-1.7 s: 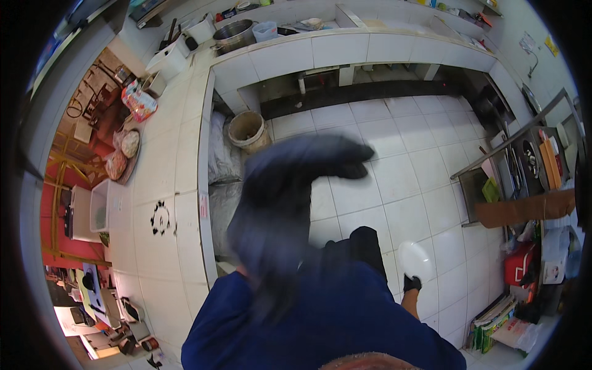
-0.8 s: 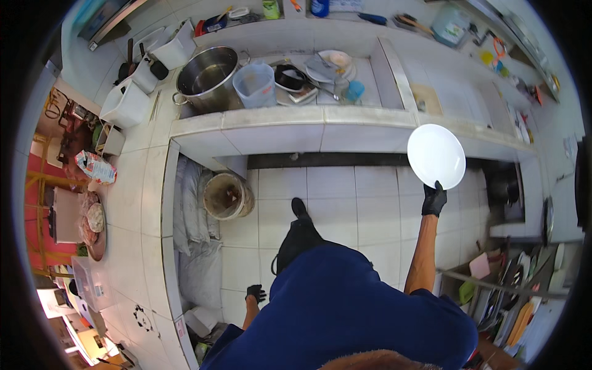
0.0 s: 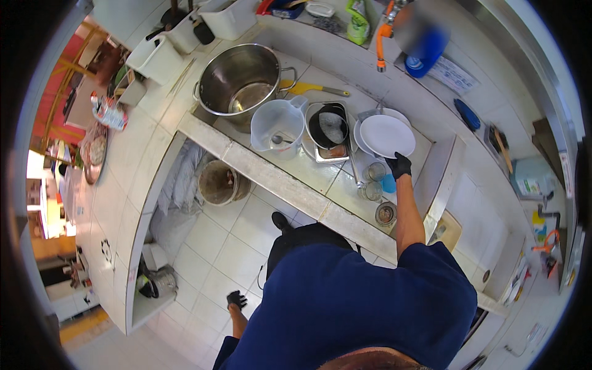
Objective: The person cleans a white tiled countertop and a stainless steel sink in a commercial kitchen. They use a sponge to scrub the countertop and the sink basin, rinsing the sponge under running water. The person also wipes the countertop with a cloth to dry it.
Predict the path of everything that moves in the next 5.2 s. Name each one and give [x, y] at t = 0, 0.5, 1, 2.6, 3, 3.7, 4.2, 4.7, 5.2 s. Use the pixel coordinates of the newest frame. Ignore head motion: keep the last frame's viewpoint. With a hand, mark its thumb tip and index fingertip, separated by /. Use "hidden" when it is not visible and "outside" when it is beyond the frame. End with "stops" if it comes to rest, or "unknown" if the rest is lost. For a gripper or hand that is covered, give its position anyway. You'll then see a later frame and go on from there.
white round plate: [387, 136] [380, 125] [395, 122] [395, 122] [395, 122] [395, 122] hidden hidden hidden
yellow-green sponge: hidden hidden hidden hidden hidden [366, 156] [124, 193] [86, 224] [88, 229]
left hand: [238, 289]/[240, 290] [259, 290]/[261, 288] [233, 288]/[236, 286] [295, 312]/[295, 311] [305, 311]/[305, 310] [250, 321]/[252, 320] [257, 326]/[260, 324] [239, 315]/[242, 312] [201, 324]/[204, 322]
right hand: [395, 152]/[394, 150] [385, 153]/[385, 151] [349, 167]/[351, 162] [446, 218]/[451, 212] [457, 200]/[462, 204] [378, 155]/[369, 148] [120, 187]/[119, 189] [86, 227]/[85, 224] [88, 232]/[88, 229]

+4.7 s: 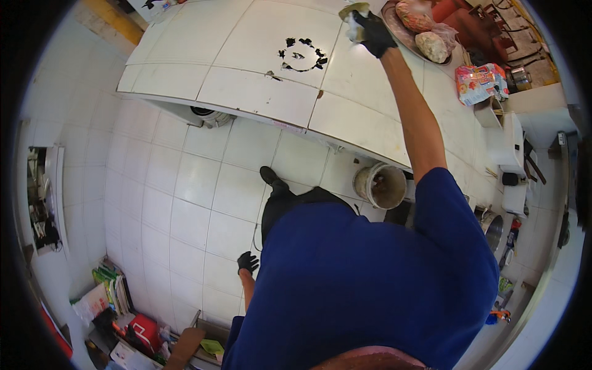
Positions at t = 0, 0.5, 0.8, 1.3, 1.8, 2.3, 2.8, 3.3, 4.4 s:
yellow-green sponge: [354, 16] [326, 9] [342, 36] [321, 70] [331, 60] [292, 40] [318, 33] [302, 69] [323, 65]
left hand: [247, 252]/[250, 251] [204, 210]/[205, 209] [224, 224]/[226, 224] [224, 225]/[227, 225] [219, 218]/[221, 219] [218, 232]/[219, 232] [231, 238]/[233, 237] [226, 233]/[228, 234] [219, 228]/[220, 229]
right hand: [352, 17]/[350, 12] [322, 8]/[322, 5] [342, 39]/[348, 32] [327, 71]/[323, 68] [337, 63]/[334, 60] [294, 41]/[293, 38] [318, 33]/[318, 29] [303, 71]/[302, 63] [327, 70]/[323, 64]

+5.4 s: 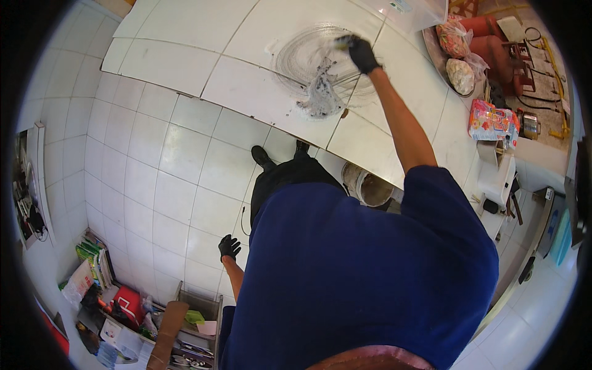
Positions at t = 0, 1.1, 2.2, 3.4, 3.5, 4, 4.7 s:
yellow-green sponge: [343, 43] [408, 172] [380, 313] [373, 323] [375, 322] [374, 324] [404, 307]
black bowl: hidden hidden [419, 287] [416, 276] [416, 274] [419, 304] [439, 292]
left hand: [228, 236]/[229, 234] [204, 179]/[206, 177] [386, 214]/[380, 210] [409, 274]/[411, 265] [409, 272]/[411, 263] [421, 296]/[425, 301] [431, 289]/[433, 283]
right hand: [343, 45]/[336, 42] [416, 181]/[416, 163] [377, 317]/[381, 315] [371, 327]/[372, 324] [372, 327]/[375, 324] [372, 327]/[375, 324] [403, 311]/[406, 305]

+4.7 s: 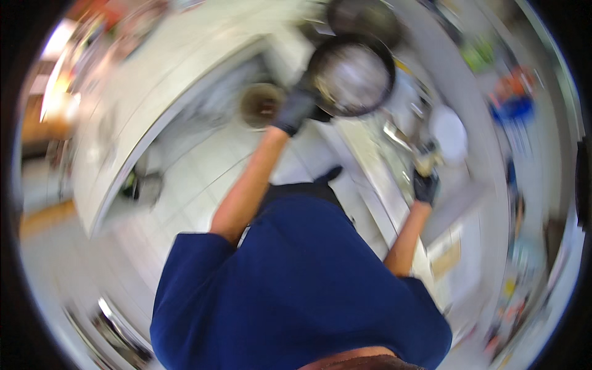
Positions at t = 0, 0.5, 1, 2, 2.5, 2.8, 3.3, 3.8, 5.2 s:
yellow-green sponge: [426, 158] [239, 89] [142, 77] [133, 171] [124, 103] [139, 112] [127, 136] [123, 98] [127, 192]
black bowl: [352, 75] [169, 183] [147, 191] [147, 178] [146, 177] [148, 176] [144, 179] [149, 178] [139, 186]
left hand: [319, 92]/[321, 84] [180, 197]/[174, 191] [161, 202]/[159, 203] [155, 186]/[153, 188] [155, 187]/[153, 189] [157, 187]/[155, 188] [153, 189]/[151, 189] [156, 189]/[156, 190] [152, 191]/[151, 191]
right hand: [432, 165]/[427, 153] [244, 84]/[239, 76] [143, 72]/[141, 68] [132, 166]/[130, 167] [122, 103]/[121, 101] [140, 111]/[137, 109] [128, 133]/[125, 132] [123, 97]/[120, 96] [126, 189]/[127, 186]

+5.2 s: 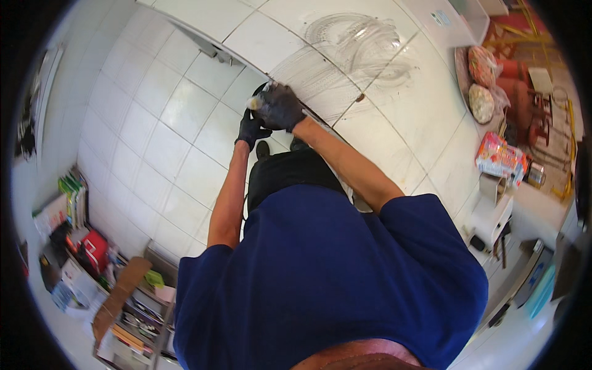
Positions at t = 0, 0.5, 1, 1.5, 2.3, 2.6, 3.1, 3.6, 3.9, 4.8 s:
yellow-green sponge: [258, 103] [367, 152] [345, 260] [332, 337] [322, 345] [313, 352] [306, 352] [310, 355] [311, 353] [323, 351]
black bowl: [262, 96] [300, 149] [331, 227] [373, 331] [385, 311] [393, 302] [368, 333] [348, 326] [349, 316] [350, 335]
left hand: [263, 123]/[253, 107] [277, 150]/[280, 134] [306, 192]/[320, 178] [370, 306]/[378, 298] [383, 292]/[386, 288] [393, 281]/[396, 278] [371, 315]/[369, 313] [350, 313]/[348, 311] [347, 302]/[345, 299] [386, 332]/[389, 330]
right hand: [265, 100]/[268, 97] [368, 165]/[372, 152] [338, 271]/[348, 260] [326, 340]/[330, 337] [316, 347]/[319, 345] [310, 352]/[313, 351] [302, 354]/[304, 353] [306, 357]/[307, 356] [308, 353]/[309, 352] [320, 351]/[319, 351]

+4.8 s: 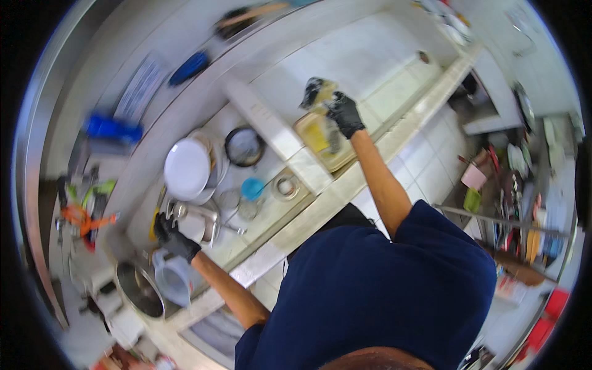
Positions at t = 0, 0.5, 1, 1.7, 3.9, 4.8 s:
yellow-green sponge: [319, 95] [390, 76] [396, 60] [377, 66] [374, 72] [371, 77]
left hand: [164, 220]/[159, 214] outside outside [387, 224]/[380, 223] [427, 218]/[425, 217] [426, 212]/[424, 212]
right hand: [326, 104]/[328, 95] [394, 76]/[393, 72] [401, 61]/[399, 56] [382, 65]/[373, 53] [372, 74]/[367, 74] [366, 63]/[360, 65]

